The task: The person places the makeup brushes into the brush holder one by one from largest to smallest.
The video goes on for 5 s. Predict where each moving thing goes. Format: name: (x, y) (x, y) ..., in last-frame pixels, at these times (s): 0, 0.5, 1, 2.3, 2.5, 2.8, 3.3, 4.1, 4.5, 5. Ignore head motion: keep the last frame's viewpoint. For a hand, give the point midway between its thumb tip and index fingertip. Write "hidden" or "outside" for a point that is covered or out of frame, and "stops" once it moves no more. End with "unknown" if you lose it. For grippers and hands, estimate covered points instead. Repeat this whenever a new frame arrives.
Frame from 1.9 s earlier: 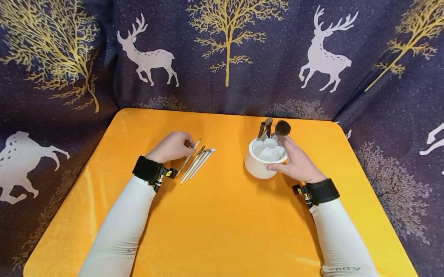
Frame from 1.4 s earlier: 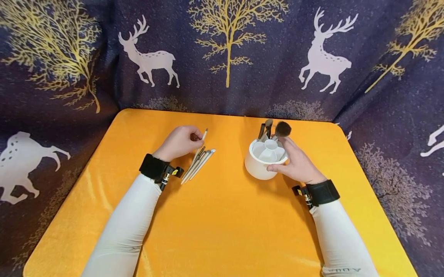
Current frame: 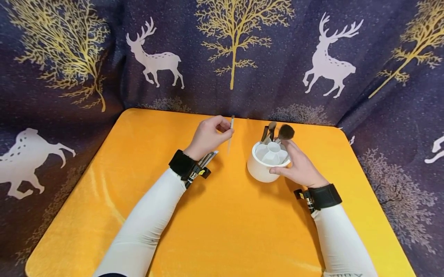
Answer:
slim white makeup brush with small tan tip: (231, 134) (242, 131) (253, 129) (264, 147) stops
left hand: (230, 130) (242, 128) (253, 124) (262, 141) (256, 137) (243, 134) (226, 134) (204, 143) (199, 150) (198, 154)

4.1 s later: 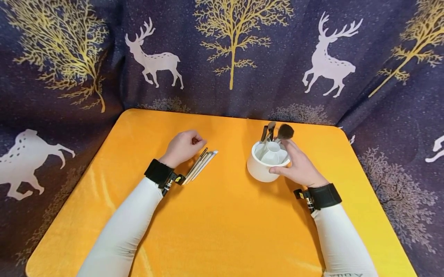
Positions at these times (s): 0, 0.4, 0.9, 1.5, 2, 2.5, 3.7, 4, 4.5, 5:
slim white makeup brush with dark metal ferrule: (196, 164) (196, 164) (196, 164) (196, 164) (196, 163) (194, 162) (196, 152) (198, 150) (202, 147) (208, 143)
left hand: (203, 143) (199, 150) (197, 154) (199, 158) (199, 159) (196, 159) (197, 145) (199, 144) (202, 141) (208, 138)

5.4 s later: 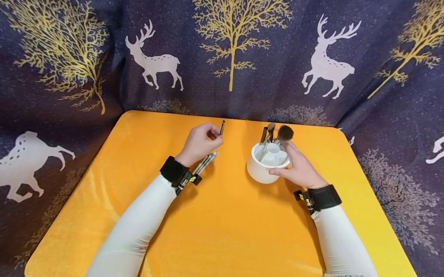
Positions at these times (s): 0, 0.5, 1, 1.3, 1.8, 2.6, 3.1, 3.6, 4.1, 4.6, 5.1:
slim white makeup brush with dark metal ferrule: (218, 141) (229, 139) (242, 137) (247, 134) (256, 133) (263, 140) (262, 147) hidden hidden hidden hidden
left hand: (219, 137) (229, 134) (242, 132) (248, 130) (255, 129) (263, 135) (264, 139) (244, 135) (215, 138) (204, 153) (199, 164)

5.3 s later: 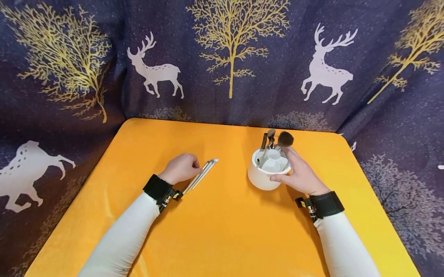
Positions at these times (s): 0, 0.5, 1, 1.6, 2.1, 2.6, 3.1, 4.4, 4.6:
slim white makeup brush with dark rounded tip: (196, 177) (194, 178) (192, 177) (191, 173) (191, 170) (192, 169) (194, 166) (205, 155) (209, 153)
left hand: (199, 172) (197, 174) (196, 174) (194, 169) (195, 164) (196, 163) (197, 159) (207, 150) (211, 148)

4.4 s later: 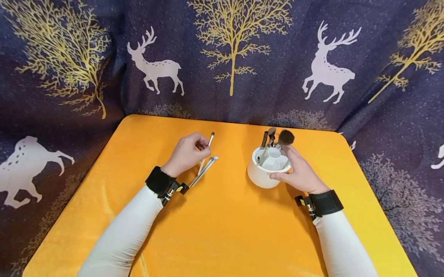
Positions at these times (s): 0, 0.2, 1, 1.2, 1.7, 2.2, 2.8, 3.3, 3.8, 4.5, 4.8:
slim white makeup brush with dark rounded tip: (206, 153) (210, 151) (229, 146) (232, 145) (243, 144) (254, 140) (259, 138) (261, 143) (263, 150) stops
left hand: (207, 147) (212, 146) (230, 141) (234, 140) (245, 139) (255, 134) (261, 132) (261, 137) (263, 145) (252, 140) (243, 141)

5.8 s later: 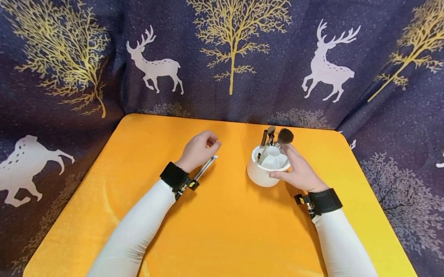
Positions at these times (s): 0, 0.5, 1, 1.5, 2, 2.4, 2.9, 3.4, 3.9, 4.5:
left hand: (218, 142) (208, 149) (202, 156) (202, 163) (201, 169) (201, 168) (200, 167) (199, 169) (198, 169) (195, 166)

